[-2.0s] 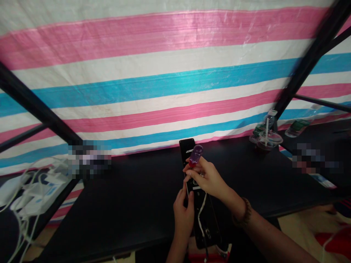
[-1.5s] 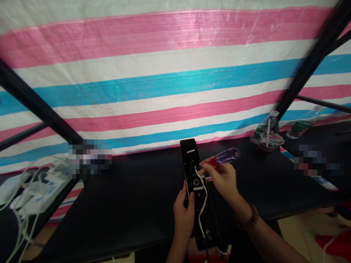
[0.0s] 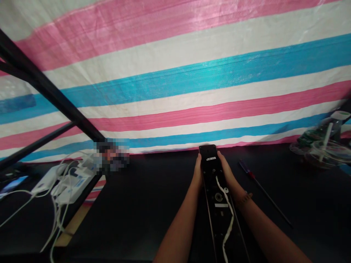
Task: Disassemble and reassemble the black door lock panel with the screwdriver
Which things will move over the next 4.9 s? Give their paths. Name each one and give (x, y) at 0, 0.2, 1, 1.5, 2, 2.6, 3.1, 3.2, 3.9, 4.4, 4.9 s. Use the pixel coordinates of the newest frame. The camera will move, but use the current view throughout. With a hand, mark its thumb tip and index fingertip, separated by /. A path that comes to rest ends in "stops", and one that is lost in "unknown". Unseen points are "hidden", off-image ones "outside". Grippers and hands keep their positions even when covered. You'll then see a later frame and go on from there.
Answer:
black door lock panel: (222, 209) (221, 205) (220, 199) (219, 198) (221, 204) (221, 207) (222, 209) (222, 209) (221, 208) (218, 198) (218, 197)
left hand: (201, 152)/(212, 153) (201, 152)/(209, 154) (201, 153)/(200, 150) (200, 152)/(199, 149) (200, 152)/(198, 146) (201, 154)/(205, 149) (200, 154)/(206, 153) (200, 154)/(205, 153) (199, 154)/(198, 150) stops

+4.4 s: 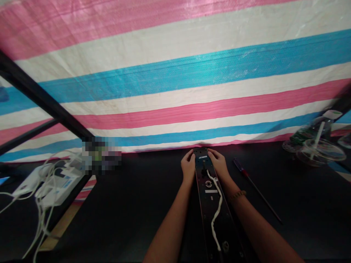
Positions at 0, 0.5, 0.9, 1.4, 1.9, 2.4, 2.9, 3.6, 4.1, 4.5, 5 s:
black door lock panel: (212, 197) (212, 196) (212, 195) (212, 196) (213, 204) (214, 208) (215, 210) (215, 211) (212, 200) (212, 197) (213, 197)
left hand: (195, 154)/(195, 150) (195, 154)/(194, 150) (195, 154)/(194, 150) (194, 154)/(194, 152) (194, 152)/(192, 150) (193, 152)/(194, 148) (194, 151)/(205, 152) (194, 152)/(201, 152) (194, 153)/(193, 151) stops

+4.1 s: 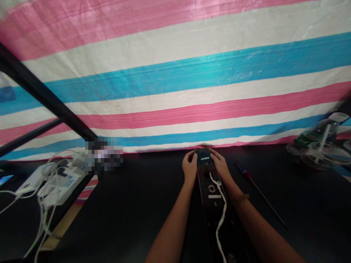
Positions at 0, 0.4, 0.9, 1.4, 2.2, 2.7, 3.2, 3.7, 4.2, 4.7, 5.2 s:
black door lock panel: (215, 202) (214, 199) (215, 199) (216, 206) (218, 211) (220, 216) (217, 208) (215, 200) (215, 199) (215, 198) (216, 201)
left hand: (196, 154)/(196, 152) (196, 155)/(196, 153) (195, 156)/(195, 153) (195, 155)/(195, 151) (198, 154)/(201, 150) (196, 154)/(204, 156) (197, 153)/(195, 149) (196, 154)/(196, 151) (196, 155)/(197, 152) (196, 155)/(198, 152) (195, 155)/(195, 150)

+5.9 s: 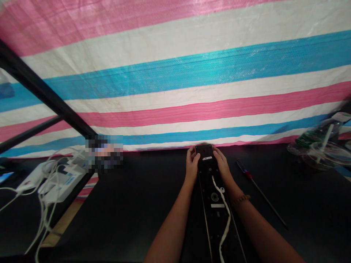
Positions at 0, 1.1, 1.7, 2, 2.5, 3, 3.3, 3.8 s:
black door lock panel: (218, 209) (219, 214) (216, 200) (215, 198) (215, 198) (215, 198) (217, 205) (218, 210)
left hand: (199, 154)/(196, 148) (199, 154)/(204, 150) (198, 152)/(196, 150) (198, 153)/(197, 151) (198, 154)/(198, 152) (197, 154)/(197, 151) (196, 153)/(197, 149) (198, 152)/(198, 148)
right hand: (214, 152)/(210, 147) (215, 152)/(208, 154) (212, 151)/(209, 152) (210, 152)/(209, 151) (211, 153)/(210, 152) (212, 152)/(210, 153) stops

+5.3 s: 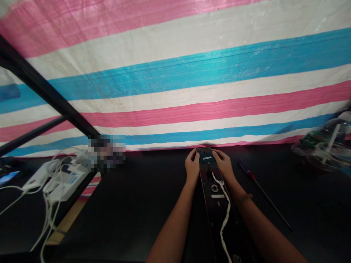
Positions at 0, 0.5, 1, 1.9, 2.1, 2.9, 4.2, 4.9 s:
black door lock panel: (218, 202) (218, 200) (218, 199) (219, 206) (219, 207) (221, 214) (217, 199) (219, 208)
left hand: (198, 153)/(197, 149) (199, 154)/(198, 150) (198, 155)/(199, 151) (199, 153)/(199, 148) (198, 152)/(199, 148) (199, 152)/(205, 158) (198, 155)/(199, 153) (197, 152)/(198, 151)
right hand: (213, 152)/(210, 151) (213, 152)/(211, 152) (213, 154)/(211, 152) (215, 151)/(210, 152) (215, 151)/(210, 151) (218, 151)/(214, 159) (214, 154)/(211, 152) (216, 150)/(211, 152)

